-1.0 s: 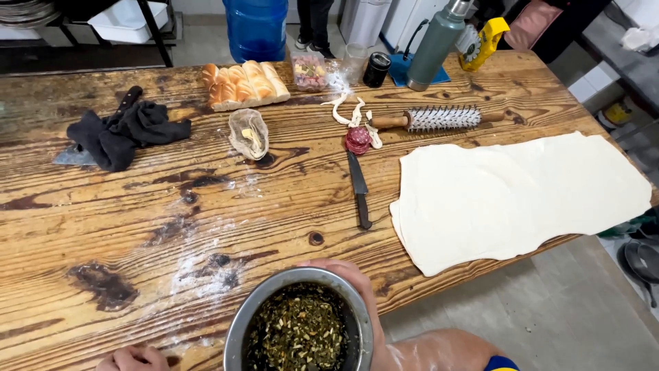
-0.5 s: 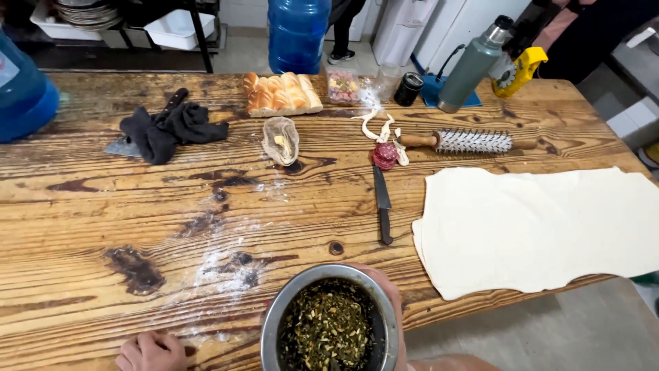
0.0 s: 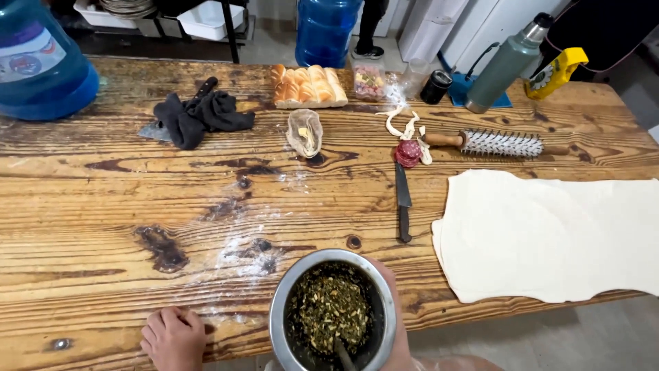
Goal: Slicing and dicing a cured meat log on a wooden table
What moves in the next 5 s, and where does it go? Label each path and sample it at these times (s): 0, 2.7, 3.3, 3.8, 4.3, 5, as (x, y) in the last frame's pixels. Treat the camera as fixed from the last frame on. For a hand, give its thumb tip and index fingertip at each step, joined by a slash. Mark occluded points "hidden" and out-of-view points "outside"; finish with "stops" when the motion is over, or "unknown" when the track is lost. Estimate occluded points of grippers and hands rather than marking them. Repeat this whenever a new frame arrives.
black mate cup with steel rim: (332, 312) (491, 84) (474, 97) (472, 113) stops
right hand: (344, 277)/(265, 294) (464, 98)/(502, 97) (456, 104)/(492, 107) (482, 121)/(492, 108) (416, 235)/(421, 216) (416, 244)/(419, 225)

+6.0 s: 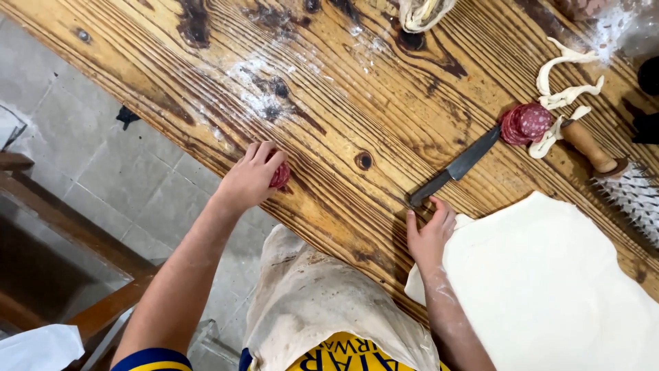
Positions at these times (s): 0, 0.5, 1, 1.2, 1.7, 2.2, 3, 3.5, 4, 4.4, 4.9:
black-handled kitchen knife: (456, 167) (456, 167) (456, 167) (456, 167) (456, 167) (458, 163) (388, 232) (368, 254) (354, 245) (365, 255) (356, 230)
small stack of salami slices: (276, 173) (275, 174) (280, 194) (324, 217) (326, 215) (326, 217) (315, 212) stops
left hand: (273, 193)/(282, 160) (274, 190)/(276, 167) (290, 215)/(284, 184) (322, 239)/(329, 205) (313, 230)/(333, 211) (318, 237)/(336, 218) (311, 235)/(331, 220) (325, 238)/(339, 211) (316, 234)/(311, 190) (266, 192)/(291, 164) (308, 208)/(308, 194)
right hand: (409, 215)/(430, 199) (410, 215)/(433, 201) (398, 226)/(418, 211) (392, 227)/(412, 211) (409, 219)/(430, 205) (416, 180)/(449, 162) (376, 257)/(389, 245) (356, 278)/(360, 275) (344, 275)/(340, 284) (356, 281)/(350, 291) (358, 265)/(364, 266)

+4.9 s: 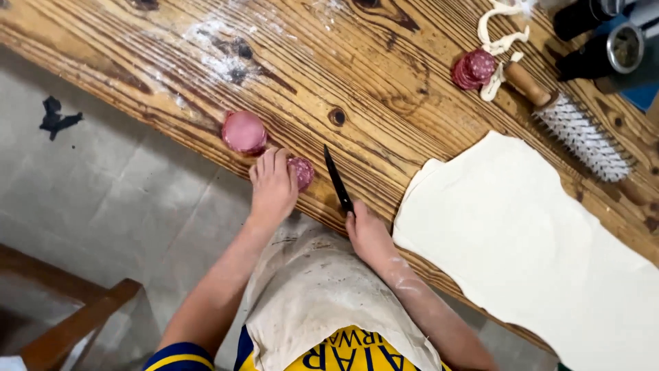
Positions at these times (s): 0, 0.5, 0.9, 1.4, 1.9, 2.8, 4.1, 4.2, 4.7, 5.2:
black-handled kitchen knife: (340, 187) (313, 164) (304, 158) (300, 157) (304, 159) (294, 154) (309, 171) (313, 177) (303, 169) (300, 167)
small stack of salami slices: (299, 173) (301, 170) (301, 169) (301, 169) (303, 169) (306, 168) (304, 155) stops
right hand: (348, 216)/(353, 218) (329, 193)/(334, 187) (323, 187)/(326, 177) (327, 187)/(322, 175) (324, 187)/(329, 184) (325, 186)/(326, 181) (339, 203)/(336, 193) (344, 209)/(345, 203) (328, 196)/(329, 182) (330, 199)/(328, 186)

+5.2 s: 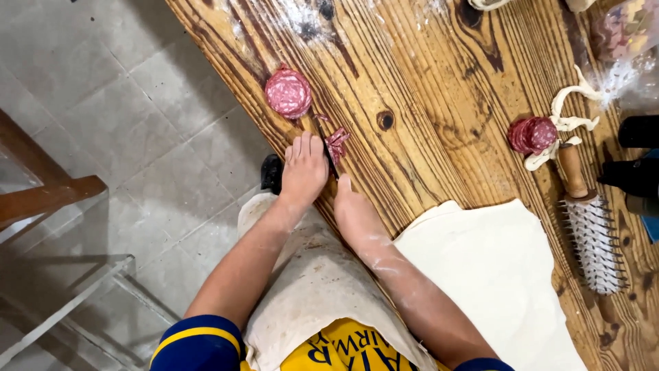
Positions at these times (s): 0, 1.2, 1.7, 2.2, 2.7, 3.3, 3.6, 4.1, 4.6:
right hand: (342, 199)/(346, 185) (348, 202)/(344, 186) (346, 198)/(340, 180) (344, 192)/(338, 170) (351, 212)/(348, 195) (337, 194)/(343, 191) (336, 197)/(339, 185) (336, 185)/(336, 178) (333, 187)/(333, 173)

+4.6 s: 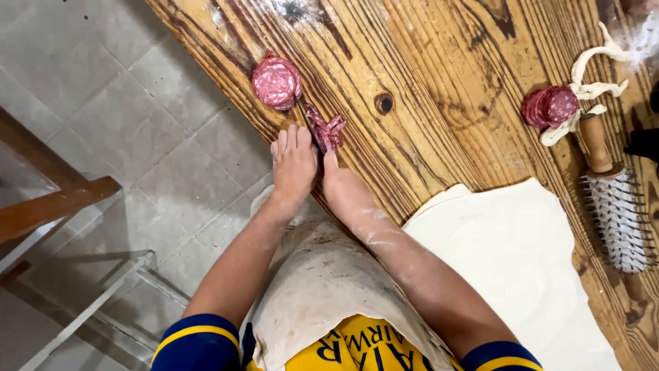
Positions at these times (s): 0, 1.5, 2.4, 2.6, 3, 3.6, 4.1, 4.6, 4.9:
black-handled kitchen knife: (315, 138) (322, 156) (327, 154) (329, 153) (348, 196) (326, 159) (320, 147) (322, 148) (332, 165)
right hand: (331, 180)/(331, 165) (345, 194)/(341, 174) (346, 192)/(346, 176) (349, 194)/(349, 181) (371, 229)/(370, 224) (338, 194)/(346, 190) (334, 185)/(337, 168) (336, 187)/(339, 179) (343, 197)/(347, 190)

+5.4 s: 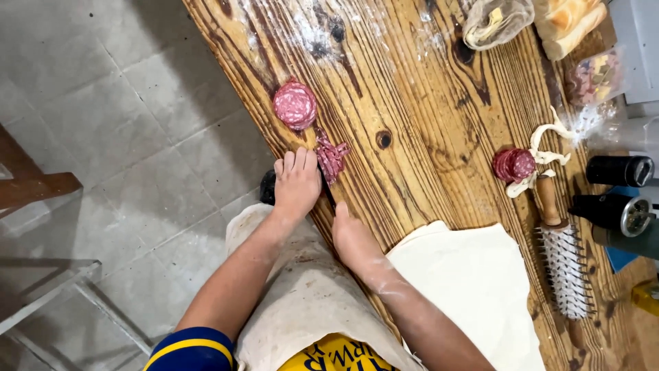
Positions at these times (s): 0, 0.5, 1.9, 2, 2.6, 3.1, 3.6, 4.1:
black-handled kitchen knife: (327, 191) (328, 190) (326, 184) (332, 194) (319, 177) (314, 168) (373, 191) (414, 207)
left hand: (315, 169)/(312, 160) (316, 170)/(312, 163) (312, 167)/(306, 160) (312, 163)/(306, 159) (310, 172)/(303, 169) (309, 174)/(303, 166) (308, 169)/(299, 167) (347, 181)/(349, 154)
right hand: (337, 220)/(339, 207) (337, 221)/(338, 207) (349, 224)/(341, 215) (356, 240)/(347, 227) (330, 212)/(334, 203) (327, 205)/(328, 188) (366, 216)/(376, 201) (407, 212)/(426, 192)

